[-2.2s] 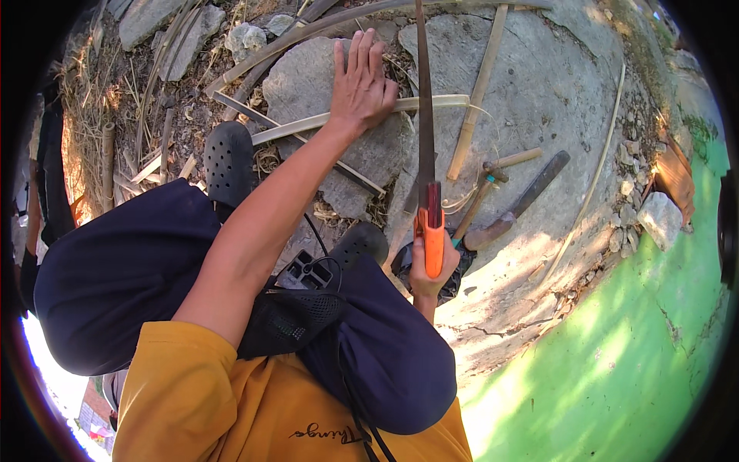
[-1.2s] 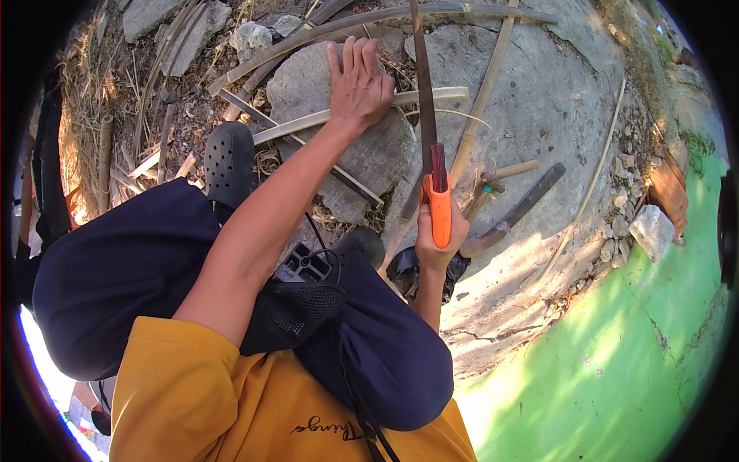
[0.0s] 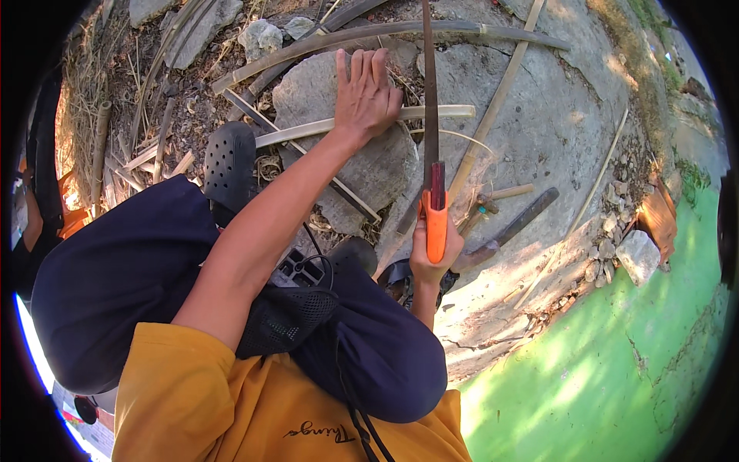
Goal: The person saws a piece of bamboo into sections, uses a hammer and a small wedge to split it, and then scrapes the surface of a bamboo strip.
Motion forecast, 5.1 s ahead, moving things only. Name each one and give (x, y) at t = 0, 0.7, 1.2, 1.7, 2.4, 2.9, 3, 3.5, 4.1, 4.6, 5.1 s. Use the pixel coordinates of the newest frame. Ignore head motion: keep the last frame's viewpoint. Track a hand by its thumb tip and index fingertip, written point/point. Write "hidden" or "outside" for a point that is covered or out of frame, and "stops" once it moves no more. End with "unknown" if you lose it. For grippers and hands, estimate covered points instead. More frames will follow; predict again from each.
hand saw with orange handle: (433, 152) (432, 166) (425, 175) (432, 196) (472, 214) (448, 198) (443, 203) (433, 197) (421, 208) (420, 212) (411, 251)
pale bamboo strip with dark back: (352, 120) (354, 108) (352, 119) (359, 117) (358, 118) (356, 138) (357, 142) (360, 144) (365, 142) (365, 144) (362, 156)
left hand: (397, 84)/(387, 49) (391, 66)/(388, 54) (391, 105)/(377, 111) (376, 120)/(382, 115) (401, 120)/(393, 111) (415, 145)/(398, 136) (412, 152)/(391, 143) (409, 150)/(393, 131) (399, 124)/(379, 138) (401, 132)/(381, 146) (392, 139)/(376, 154)
right hand: (422, 222)/(427, 205) (415, 246)/(423, 237) (409, 262)/(415, 262) (416, 278)/(422, 276) (434, 315)/(447, 298) (415, 280)/(424, 266) (411, 283)/(423, 268) (404, 283)/(409, 279) (399, 281)/(405, 285) (399, 284)/(403, 286) (391, 321)/(396, 316)

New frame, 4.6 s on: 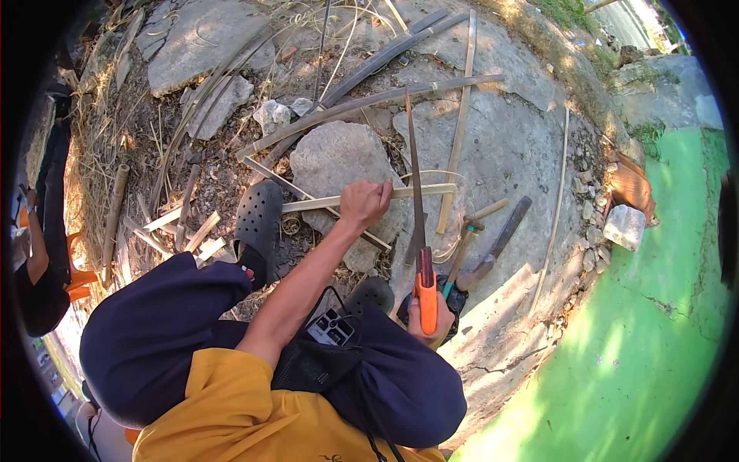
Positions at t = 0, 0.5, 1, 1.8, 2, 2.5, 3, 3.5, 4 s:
hand saw with orange handle: (420, 231) (421, 275) (434, 219) (418, 236) (418, 229) (416, 256) (418, 252) (417, 223) (416, 226)
left hand: (392, 179)/(377, 196) (386, 186)/(375, 203) (393, 170)/(389, 141) (393, 176)/(390, 145) (390, 173)/(385, 143) (389, 168)/(386, 141) (393, 171)/(391, 144) (391, 180)/(391, 149) (390, 175)/(385, 142)
right hand: (418, 295)/(422, 296) (418, 341)/(422, 336) (424, 287)/(429, 278) (414, 296)/(417, 294) (414, 289)/(417, 287) (415, 312)/(418, 312) (410, 300)/(412, 291) (411, 286)/(415, 283) (408, 280)/(412, 275)

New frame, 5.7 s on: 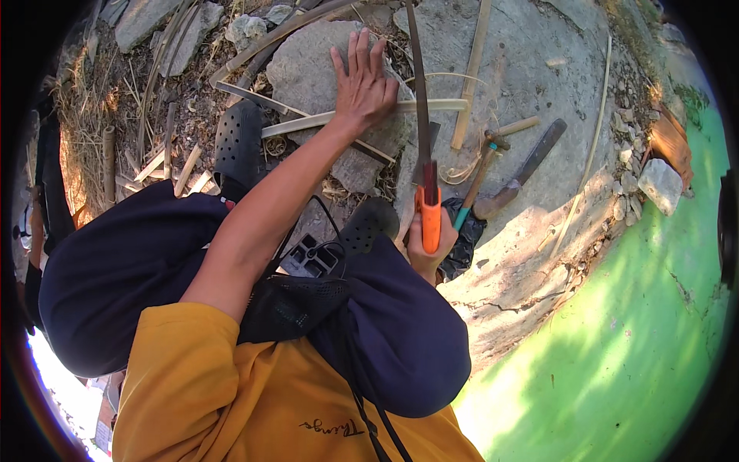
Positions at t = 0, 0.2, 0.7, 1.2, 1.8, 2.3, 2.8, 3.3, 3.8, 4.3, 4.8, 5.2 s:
hand saw with orange handle: (425, 144) (428, 169) (423, 132) (427, 169) (433, 171) (428, 153) (426, 148) (425, 152) (427, 170) (424, 139) (426, 121) (418, 121)
pale bamboo strip with dark back: (360, 111) (364, 110) (361, 106) (364, 112) (362, 108) (363, 109) (362, 109) (361, 111) (364, 109) (355, 96) stops
left hand: (391, 75)/(383, 37) (399, 74)/(391, 37) (388, 68)/(379, 31) (391, 75)/(381, 37) (390, 70)/(379, 33) (392, 71)/(382, 34) (394, 74)/(386, 39) (392, 75)/(380, 38) (393, 73)/(385, 40) (388, 63)/(377, 34) (380, 52)/(367, 26) (380, 54)/(366, 24)
right hand: (417, 223)/(422, 210) (419, 227)/(426, 210) (415, 200)/(422, 193) (421, 231)/(425, 222) (422, 230)/(430, 212) (423, 226)/(427, 225) (421, 217)/(425, 216) (419, 215)/(422, 211) (424, 230)/(427, 225) (425, 194)/(429, 188) (426, 193)/(431, 189) (412, 182)/(421, 176)

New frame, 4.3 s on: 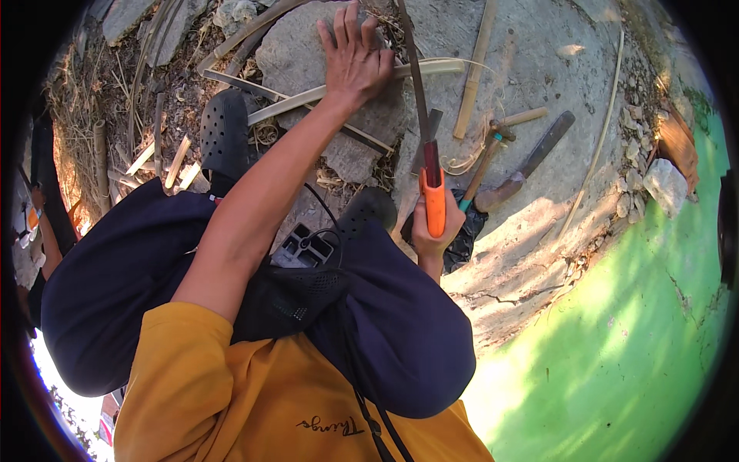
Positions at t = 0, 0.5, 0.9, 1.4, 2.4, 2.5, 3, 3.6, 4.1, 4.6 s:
hand saw with orange handle: (425, 127) (427, 108) (419, 108) (424, 129) (535, 173) (539, 172) (522, 168) stops
pale bamboo strip with dark back: (351, 81) (352, 76) (350, 79) (350, 81) (342, 95) (345, 103) (334, 82) (231, 57) (204, 144) (298, 112)
left hand: (387, 46)/(375, 16) (378, 34)/(364, 7) (378, 37)/(363, 6) (373, 38)/(357, 8) (394, 89)/(382, 72) (407, 93)/(394, 69) (367, 87)/(370, 73) (345, 99)/(382, 54) (280, 204)/(299, 149) (300, 118)/(277, 109)
right hand: (424, 186)/(429, 179) (425, 185)/(431, 181) (411, 173)/(420, 167) (418, 206)/(423, 195) (491, 229)/(491, 229) (497, 219)/(495, 226) (483, 213)/(491, 221) (527, 269)/(599, 262) (447, 195)/(473, 209) (452, 139)/(466, 129)

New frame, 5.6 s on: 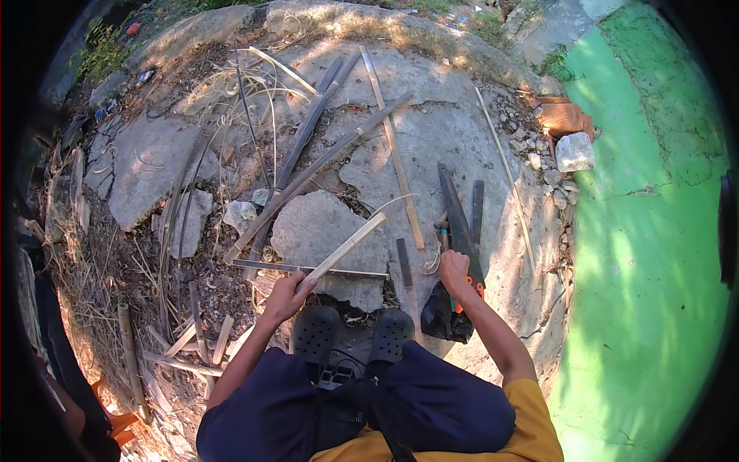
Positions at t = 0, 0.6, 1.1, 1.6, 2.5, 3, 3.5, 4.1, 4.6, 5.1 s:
pale bamboo strip with dark back: (314, 275) (303, 261) (315, 244) (316, 245) (308, 245) (309, 243) stops
hammer with teal grip: (447, 252) (436, 249) (392, 235) (420, 229) (413, 238) (427, 243) (436, 228) (410, 232) (421, 248) (413, 230)
left hand: (314, 277)/(302, 285) (321, 248)/(310, 249) (330, 228)/(319, 203) (331, 232)/(321, 207) (328, 231)/(315, 209) (327, 237)/(324, 225) (327, 222)/(320, 199) (326, 218)/(319, 197) (333, 234)/(322, 219) (328, 222)/(324, 200)
right hand: (445, 259)/(446, 261) (433, 262)/(426, 263) (395, 246)/(393, 247) (418, 242)/(417, 246) (411, 251)/(407, 260) (429, 251)/(420, 259) (430, 234)/(423, 236) (408, 241)/(406, 249) (426, 252)/(419, 261) (420, 238)/(416, 248)

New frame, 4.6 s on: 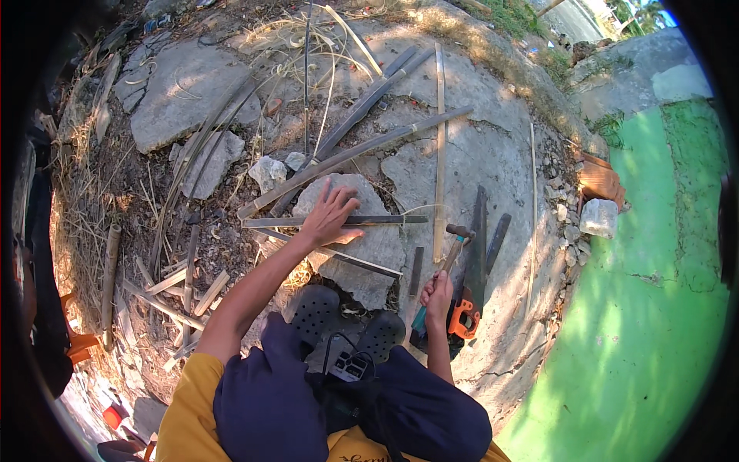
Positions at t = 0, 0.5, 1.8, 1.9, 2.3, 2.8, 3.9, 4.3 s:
pale bamboo strip with dark back: (335, 221) (336, 217) (316, 256) (316, 256) (316, 256) (316, 256) (257, 282) (202, 326)
hammer with teal grip: (447, 266) (449, 249) (434, 275) (429, 278) (427, 272) (398, 308) stops
shorter dark-edged bamboo strip: (329, 252) (329, 252) (307, 211) (271, 222) (299, 253) (326, 241) (283, 266) (217, 311)
left hand: (362, 221)/(356, 202) (360, 208)/(364, 185) (332, 207)/(330, 208) (302, 215)/(301, 212) (348, 261)/(348, 240) (295, 269)/(298, 233) (223, 314)/(215, 303) (174, 353)/(168, 345)
right hand: (445, 268)/(434, 275) (446, 254)/(438, 262) (445, 274)/(450, 267) (446, 272)/(451, 264) (431, 266)/(434, 254) (400, 256)/(406, 229) (373, 236)/(362, 208) (366, 249)/(354, 233)

